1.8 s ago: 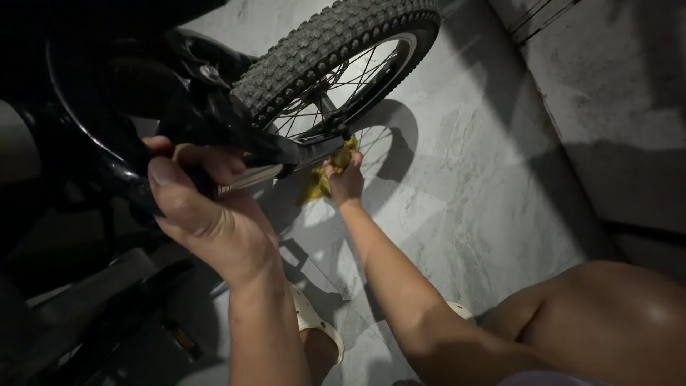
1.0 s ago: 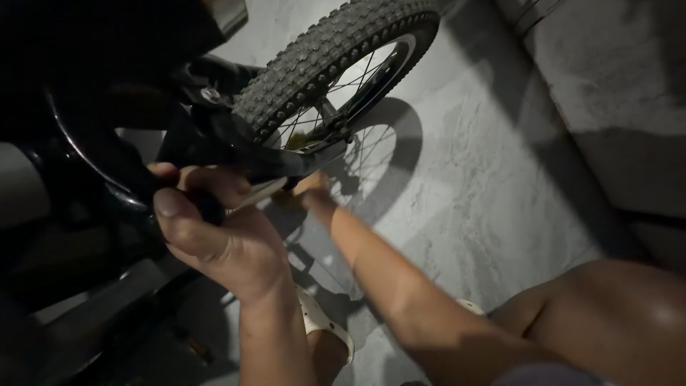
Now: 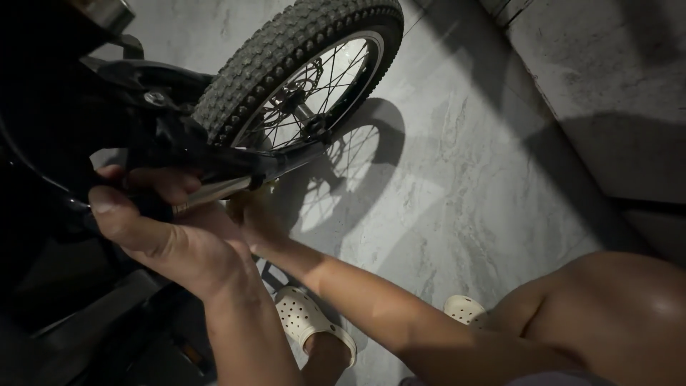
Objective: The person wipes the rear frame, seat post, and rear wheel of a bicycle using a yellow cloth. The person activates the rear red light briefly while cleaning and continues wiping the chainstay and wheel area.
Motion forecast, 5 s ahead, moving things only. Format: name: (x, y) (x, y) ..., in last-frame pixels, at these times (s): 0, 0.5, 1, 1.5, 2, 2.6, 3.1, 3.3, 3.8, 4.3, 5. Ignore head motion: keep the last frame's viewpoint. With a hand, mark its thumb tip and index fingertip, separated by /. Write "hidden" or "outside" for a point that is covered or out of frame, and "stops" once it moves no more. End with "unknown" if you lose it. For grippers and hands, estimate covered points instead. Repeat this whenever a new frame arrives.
yellow cloth: (249, 199) (239, 198) (231, 197) (250, 150) (248, 146) (260, 191) (246, 214) (306, 168) (354, 94) (355, 138) (354, 135)
left hand: (104, 211)/(142, 174) (90, 215)/(129, 171) (97, 213)/(140, 176) (100, 229)/(131, 177) (100, 226)/(133, 173) (97, 209)/(133, 171) (115, 204)/(155, 170) (113, 210)/(141, 165) (113, 181)/(150, 155) (107, 182)/(144, 155) (100, 177)/(133, 142)
right hand: (236, 212)/(237, 209) (220, 208)/(218, 203) (210, 199)/(207, 188) (223, 200)/(218, 184) (215, 196)/(210, 188) (275, 209)/(263, 191) (245, 195)/(244, 181) (301, 130)/(300, 123) (350, 109)/(361, 69) (380, 100)/(374, 94) (373, 127)/(373, 122)

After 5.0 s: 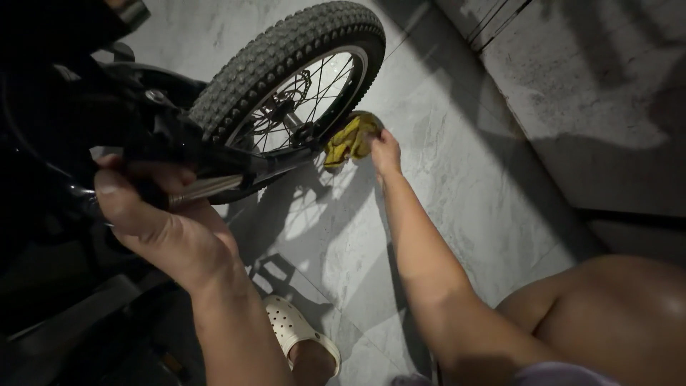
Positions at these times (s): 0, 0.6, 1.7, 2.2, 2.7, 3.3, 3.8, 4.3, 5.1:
yellow cloth: (349, 140) (335, 97) (343, 79) (343, 85) (347, 79) (342, 89) (332, 96) (332, 86) (337, 74)
left hand: (105, 185)/(136, 150) (97, 177)/(135, 159) (118, 177)/(136, 147) (115, 172)/(138, 151) (122, 167)/(169, 158) (120, 172)/(143, 143) (118, 168)/(153, 152) (122, 161)/(150, 145) (119, 166)/(176, 171)
right hand: (368, 132)/(368, 127) (345, 93)/(345, 77) (361, 68)/(356, 71) (363, 64)/(354, 66) (361, 62)/(350, 57) (331, 79)/(329, 83) (336, 80)/(332, 81) (346, 59)/(344, 62) (349, 60)/(347, 48)

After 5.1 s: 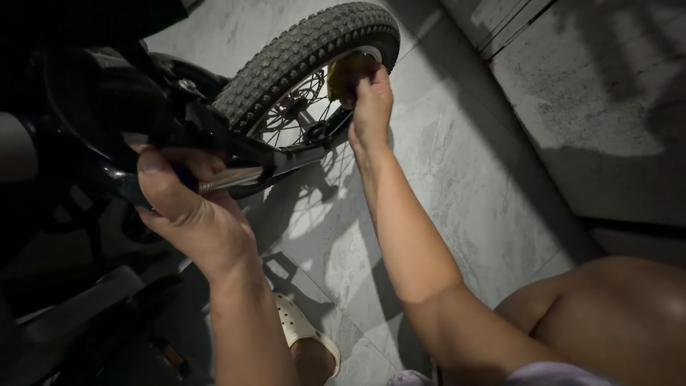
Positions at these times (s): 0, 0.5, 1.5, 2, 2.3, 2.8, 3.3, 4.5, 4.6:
yellow cloth: (349, 77) (345, 79) (376, 91) (291, 177) (259, 174) (357, 129) (336, 73) (317, 98) (320, 93)
left hand: (146, 159)/(198, 166) (147, 156)/(193, 161) (150, 147)/(198, 153) (136, 146)/(163, 120) (144, 147)/(173, 129) (136, 144)/(167, 129) (144, 142)/(200, 157) (127, 147)/(175, 141) (128, 150)/(175, 143)
right hand: (363, 64)/(361, 52) (339, 69)/(345, 62) (367, 91)/(353, 98) (255, 176)/(256, 170) (239, 165)/(237, 163) (334, 129)/(342, 119) (349, 44)/(355, 38) (325, 102)/(327, 86) (335, 93)/(340, 76)

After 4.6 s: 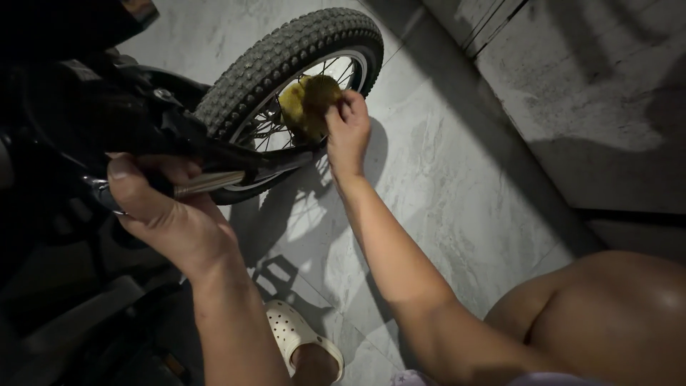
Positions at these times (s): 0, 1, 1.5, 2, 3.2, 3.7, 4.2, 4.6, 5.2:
yellow cloth: (310, 104) (334, 153) (269, 158) (328, 150) (335, 122) (288, 183) (276, 196) (270, 185) (259, 149)
left hand: (118, 170)/(164, 161) (114, 179)/(163, 176) (118, 188)/(155, 160) (111, 188)/(157, 174) (131, 191)/(167, 161) (115, 191)/(157, 169) (113, 204)/(150, 170) (109, 200)/(144, 168) (115, 194)/(152, 162)
right hand: (325, 103)/(328, 87) (345, 160)/(340, 152) (239, 185)/(246, 168) (329, 140)/(322, 130) (326, 139)/(331, 128) (254, 194)/(250, 186) (231, 211)/(231, 204) (212, 205)/(209, 187) (217, 188)/(217, 195)

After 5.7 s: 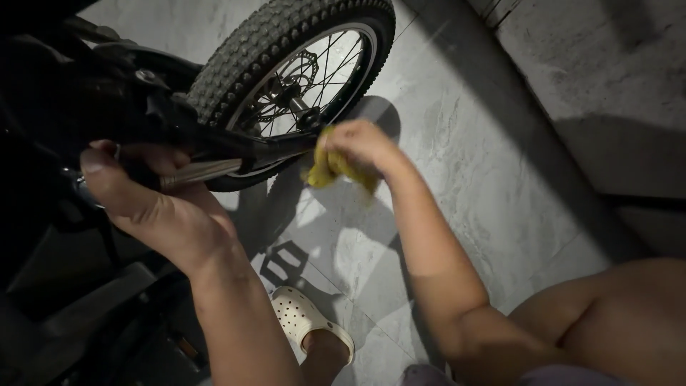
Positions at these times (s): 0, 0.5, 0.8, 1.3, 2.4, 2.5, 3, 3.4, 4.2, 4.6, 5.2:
yellow cloth: (336, 164) (300, 117) (301, 110) (303, 103) (322, 71) (315, 76) (334, 68) (331, 69) (360, 83) (347, 110) (335, 118)
left hand: (94, 173)/(142, 157) (108, 163)/(163, 166) (111, 163)/(164, 160) (101, 185)/(146, 151) (102, 184)/(144, 153) (98, 183)/(137, 159) (103, 198)/(140, 153) (98, 187)/(138, 157) (121, 176)/(153, 140) (96, 187)/(140, 158) (93, 196)/(134, 162)
right hand: (325, 143)/(326, 148) (297, 128)/(277, 99) (277, 111)/(284, 98) (285, 145)/(271, 107) (336, 47)/(291, 53) (346, 59)/(295, 63) (371, 67)/(331, 58) (376, 65)/(341, 64) (356, 75)/(356, 65) (346, 113)/(335, 116) (332, 111)/(321, 115)

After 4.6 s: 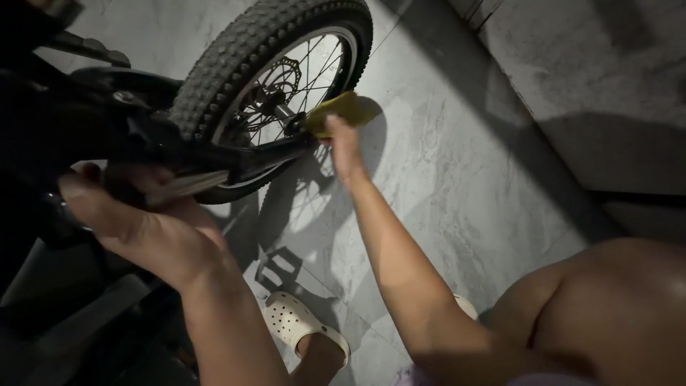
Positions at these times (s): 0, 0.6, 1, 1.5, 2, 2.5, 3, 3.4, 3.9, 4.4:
yellow cloth: (339, 114) (327, 122) (317, 118) (315, 141) (314, 142) (319, 141) (296, 238) (283, 215) (262, 218) (273, 239)
left hand: (75, 204)/(122, 172) (71, 214)/(116, 176) (66, 208)/(113, 174) (43, 213)/(99, 184) (43, 231)/(97, 202) (46, 216)/(94, 175) (278, 209)/(246, 180) (260, 204)/(266, 206) (221, 208)/(219, 201) (218, 217)/(217, 207)
right hand: (337, 117)/(327, 120) (323, 115)/(313, 119) (313, 121)/(308, 118) (309, 152)/(292, 150) (317, 143)/(315, 146) (305, 154)/(306, 154) (250, 217)/(246, 206) (220, 114)/(221, 87) outside outside

